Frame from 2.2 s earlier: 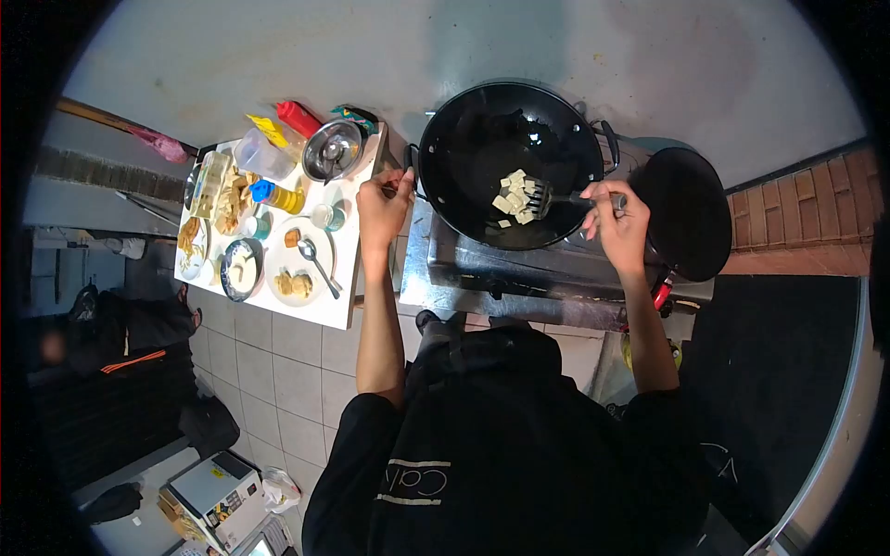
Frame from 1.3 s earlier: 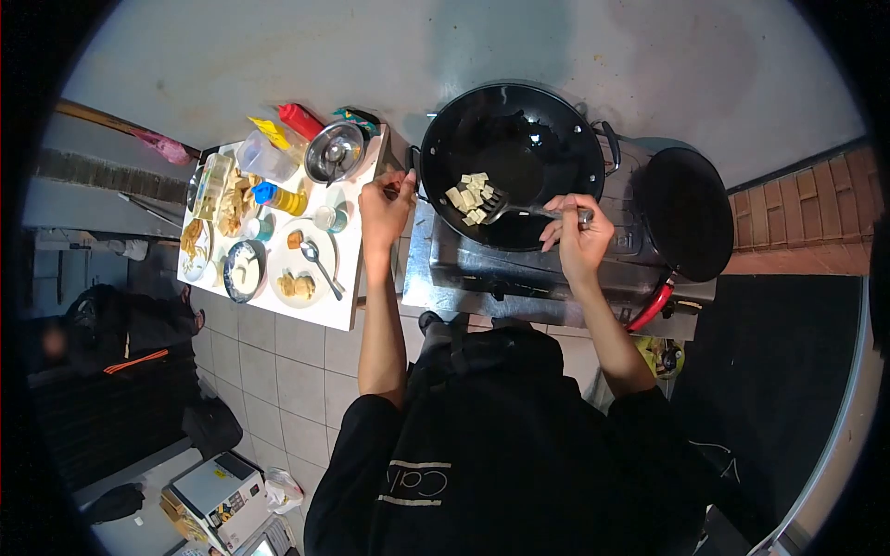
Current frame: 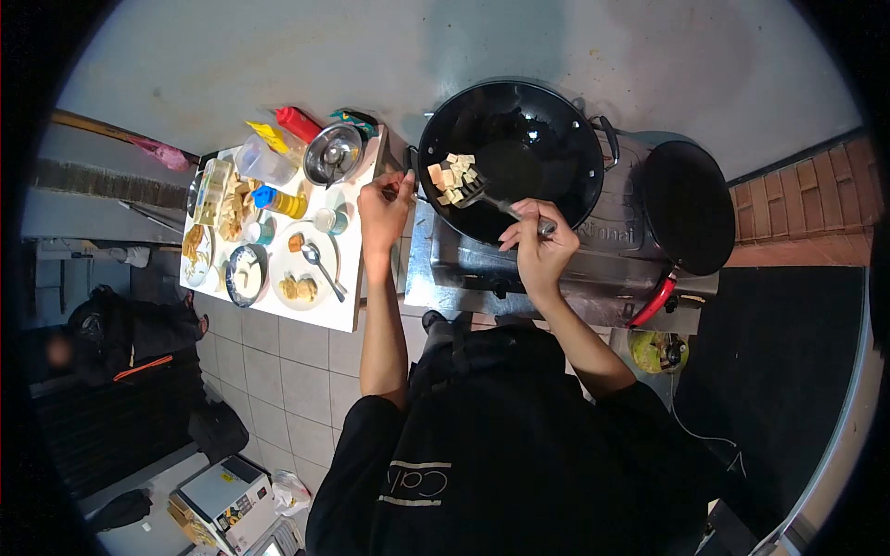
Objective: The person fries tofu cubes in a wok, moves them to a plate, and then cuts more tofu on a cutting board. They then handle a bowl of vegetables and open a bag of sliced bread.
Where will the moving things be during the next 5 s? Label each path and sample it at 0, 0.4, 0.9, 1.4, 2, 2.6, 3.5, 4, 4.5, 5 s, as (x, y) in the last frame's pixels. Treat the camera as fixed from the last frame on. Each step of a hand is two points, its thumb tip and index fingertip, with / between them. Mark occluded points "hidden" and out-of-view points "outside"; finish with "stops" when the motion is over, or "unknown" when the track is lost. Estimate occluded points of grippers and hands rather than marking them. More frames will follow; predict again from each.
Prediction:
slotted spatula with gray handle: (501, 204) (503, 202) (490, 210) (499, 213) (507, 214) (549, 199) (585, 173) (572, 166) (569, 174) (557, 198)
batch of tofu cubes: (452, 179) (461, 177) (456, 176) (452, 180) (457, 181) (483, 172) (530, 175) (517, 174) (511, 190) (498, 203)
right hand: (525, 206)/(519, 205) (524, 209)/(520, 206) (501, 228)/(497, 225) (526, 220)/(517, 219) (537, 217)/(526, 216) (587, 198)/(574, 199) (626, 159)/(615, 164) (607, 151)/(598, 156) (604, 149)/(595, 161) (591, 176)/(583, 189)

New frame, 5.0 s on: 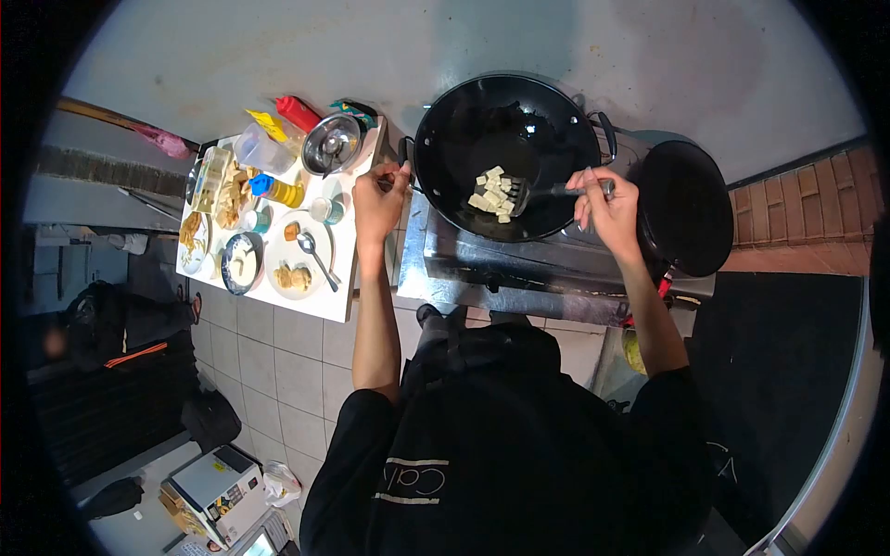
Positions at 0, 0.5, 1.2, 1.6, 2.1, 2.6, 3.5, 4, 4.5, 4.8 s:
slotted spatula with gray handle: (552, 192) (530, 204) (485, 201) (481, 206) (491, 206) (497, 208) (502, 202) (501, 201) (488, 203) (488, 203)
batch of tofu cubes: (492, 195) (474, 190) (459, 172) (450, 172) (446, 175) (448, 178) (446, 174) (457, 174) (447, 171) (443, 171)
right hand: (587, 171)/(579, 184) (564, 190)/(553, 198) (492, 205)/(490, 202) (495, 214)/(491, 214) (523, 203)/(510, 207) (533, 202)/(515, 209) (542, 195)/(523, 202) (528, 199)/(516, 202) (509, 210)/(503, 210) (517, 205)/(506, 206)

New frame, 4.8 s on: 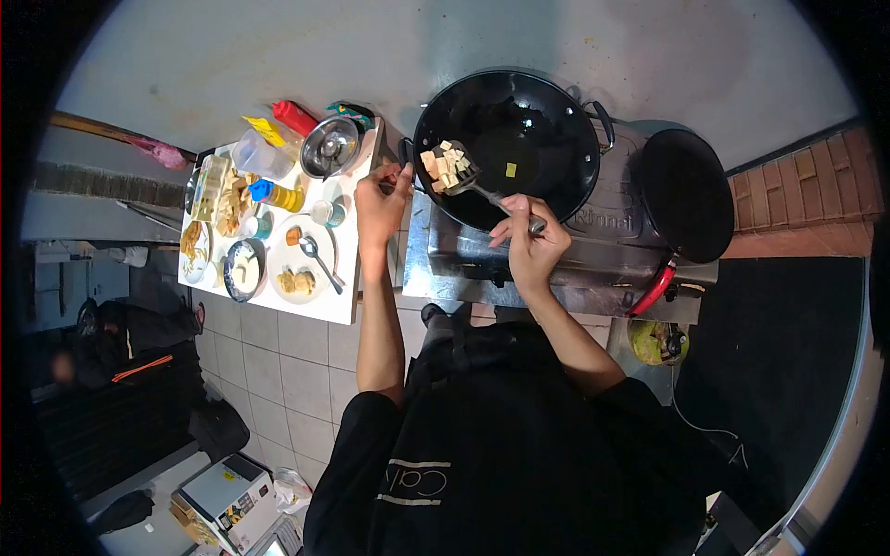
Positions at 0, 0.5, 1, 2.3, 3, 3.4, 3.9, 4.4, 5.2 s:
slotted spatula with gray handle: (491, 197) (497, 194) (491, 200) (574, 160) (563, 144) (553, 148) (548, 166) (523, 183) (496, 193)
batch of tofu cubes: (445, 167) (457, 166) (449, 167) (529, 153) (518, 144) (505, 159) (495, 177) (473, 177) (449, 175)
right hand: (519, 198)/(508, 200) (517, 202)/(511, 203) (512, 209)/(503, 212) (600, 149)/(592, 157) (591, 137)/(583, 140) (588, 133)/(578, 139) (582, 144)/(574, 156) (546, 170)/(538, 179) (519, 192)/(515, 197)

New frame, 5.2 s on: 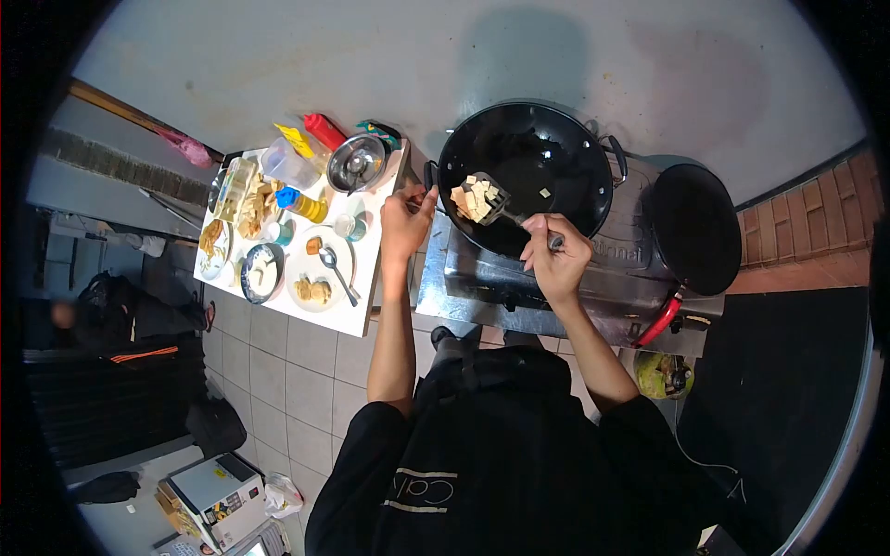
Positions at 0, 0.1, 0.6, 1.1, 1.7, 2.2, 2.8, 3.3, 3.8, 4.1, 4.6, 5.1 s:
slotted spatula with gray handle: (515, 218) (517, 218) (513, 221) (596, 184) (589, 162) (556, 167) (524, 164) (526, 166) (528, 167) (530, 168) (579, 179) (584, 185)
batch of tofu cubes: (473, 199) (475, 199) (467, 196) (549, 173) (558, 178) (509, 192) (467, 186) (467, 175) (467, 173) (467, 172) (524, 186) (513, 186)
right hand: (536, 219)/(532, 223) (538, 220)/(534, 225) (543, 223)/(533, 226) (630, 176)/(619, 183) (597, 127)/(602, 147) (574, 130)/(576, 149) (557, 128)/(553, 146) (558, 136)/(551, 153) unknown

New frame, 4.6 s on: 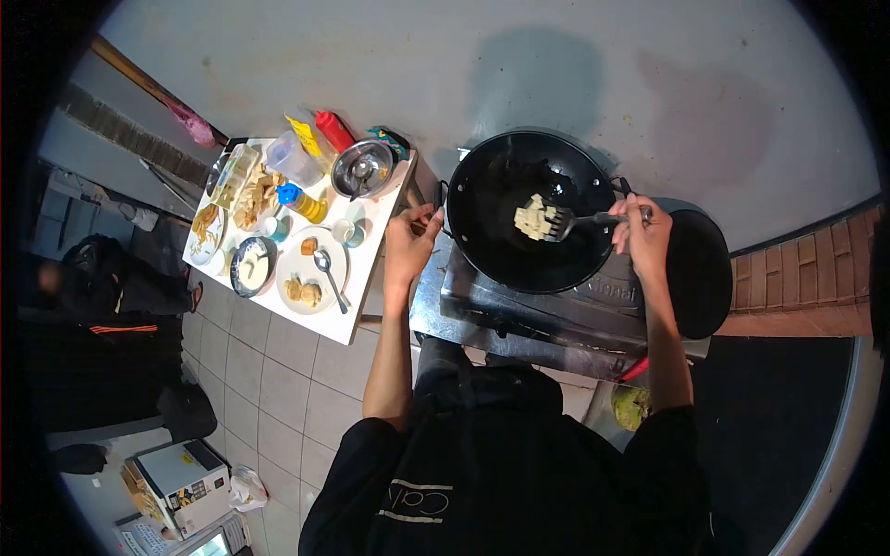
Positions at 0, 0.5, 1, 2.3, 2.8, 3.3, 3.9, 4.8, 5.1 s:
slotted spatula with gray handle: (590, 218) (593, 224) (579, 240) (574, 236) (542, 247) (549, 261) (577, 259) (590, 250) (585, 243)
batch of tofu cubes: (534, 218) (523, 216) (515, 215) (516, 190) (495, 201) (498, 207) (522, 213) (549, 237) (548, 232)
left hand: (443, 210)/(432, 205) (432, 208)/(426, 205) (422, 226)/(423, 224) (361, 239)/(373, 236) (311, 267)/(323, 265) (330, 259)/(342, 256) (377, 234)/(392, 231) (439, 209)/(434, 197) (438, 204)/(434, 193)
right hand: (630, 191)/(620, 208) (643, 208)/(631, 222) (631, 242)/(615, 248) (634, 257)/(615, 256) (600, 277)/(581, 273) (603, 298)/(589, 290) (642, 285)/(619, 281) (625, 237)/(611, 245) (621, 230)/(608, 238)

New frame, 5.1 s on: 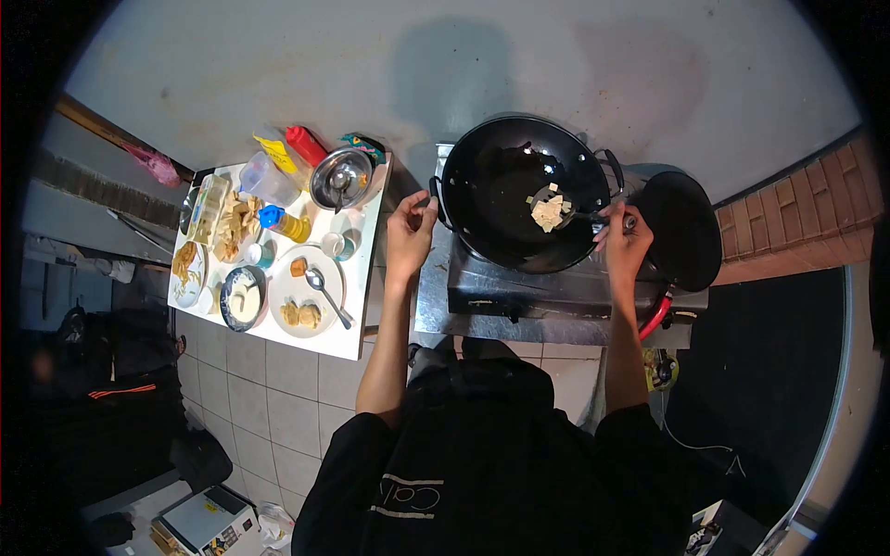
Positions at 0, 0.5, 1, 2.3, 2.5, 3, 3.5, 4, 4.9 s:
slotted spatula with gray handle: (587, 217) (592, 217) (593, 200) (564, 222) (556, 227) (530, 236) (525, 237) (532, 233) (592, 215)
batch of tofu cubes: (549, 211) (547, 211) (554, 186) (516, 220) (506, 222) (490, 213) (482, 210) (479, 209) (553, 193)
right hand: (619, 200)/(607, 208) (626, 203)/(614, 211) (620, 194)/(608, 200) (600, 213)/(592, 223) (589, 218)/(580, 229) (557, 237)/(546, 246) (560, 238)/(544, 246) (580, 228)/(559, 236) (621, 213)/(609, 218)

